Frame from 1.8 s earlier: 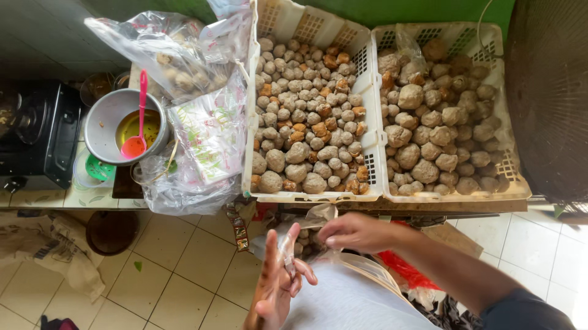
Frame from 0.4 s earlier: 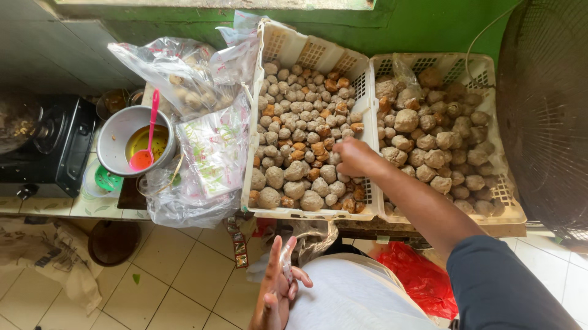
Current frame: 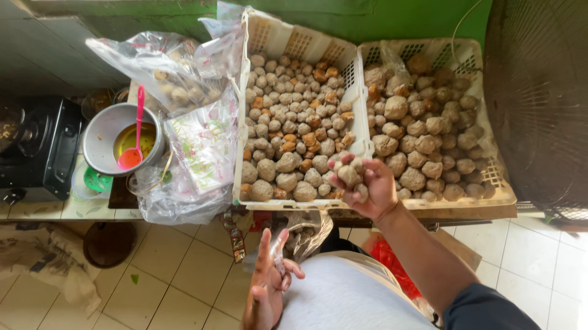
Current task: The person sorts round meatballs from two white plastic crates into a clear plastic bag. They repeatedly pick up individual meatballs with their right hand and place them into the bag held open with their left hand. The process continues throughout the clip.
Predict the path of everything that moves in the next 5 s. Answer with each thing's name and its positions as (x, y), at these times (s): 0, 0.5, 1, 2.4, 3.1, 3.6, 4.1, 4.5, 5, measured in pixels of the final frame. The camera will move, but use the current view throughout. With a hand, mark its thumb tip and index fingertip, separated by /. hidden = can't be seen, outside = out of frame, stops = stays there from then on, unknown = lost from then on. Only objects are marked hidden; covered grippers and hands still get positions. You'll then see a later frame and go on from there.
clear plastic bag of meatballs: (301, 234) (290, 244) (314, 232) (312, 235) (312, 234) (314, 242) (301, 243) (305, 240) (299, 228)
handful of small gray meatballs: (351, 176) (302, 253) hidden hidden hidden hidden hidden hidden hidden
handful of small gray meatballs: hidden hidden hidden (339, 140) (311, 153) (335, 174) (308, 247) hidden hidden
left hand: (248, 288)/(263, 229) (227, 328)/(258, 240) (260, 299)/(277, 231) (264, 296)/(276, 233) (263, 296)/(276, 232) (256, 299)/(270, 231) (228, 329)/(262, 239) (234, 313)/(262, 233) (251, 295)/(264, 231)
right hand: (360, 160)/(344, 160) (294, 237)/(292, 247) (344, 192)/(339, 191) (357, 123)/(342, 120) (320, 166)/(308, 160) (334, 164)/(316, 157) (301, 236)/(290, 242) (339, 234)/(332, 227) (304, 127)/(289, 104)

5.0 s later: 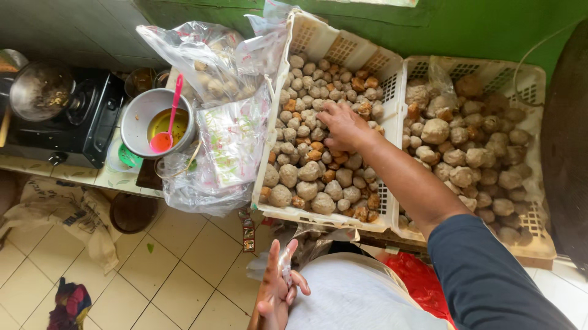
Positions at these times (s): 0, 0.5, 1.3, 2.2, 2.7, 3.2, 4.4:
clear plastic bag of meatballs: (308, 246) (308, 245) (303, 251) (304, 246) (313, 239) (311, 244) (304, 272)
handful of small gray meatballs: hidden (323, 134) (312, 264) hidden hidden hidden hidden
handful of small gray meatballs: hidden hidden hidden hidden (296, 135) (336, 149) (314, 268)
left hand: (250, 306)/(273, 240) (254, 299)/(273, 236) (237, 317)/(271, 240) (253, 300)/(274, 236) (257, 288)/(275, 230) (253, 295)/(275, 235) (235, 326)/(273, 247)
right hand: (329, 140)/(319, 114) (328, 140)/(319, 133) (302, 249)/(294, 260) (302, 142)/(288, 123) (292, 139)/(291, 132) (330, 128)/(323, 132) (305, 255)/(293, 256)

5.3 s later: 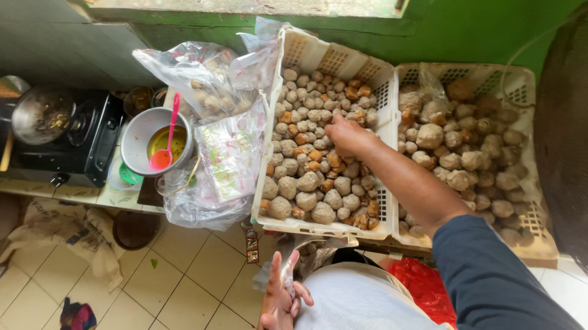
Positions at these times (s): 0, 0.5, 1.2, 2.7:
left hand: (254, 317)/(274, 253) (262, 315)/(272, 255) (262, 302)/(280, 244) outside/(259, 260)
right hand: (345, 146)/(333, 138) (329, 120)/(331, 107) (336, 111)/(332, 105) (318, 129)/(316, 111)

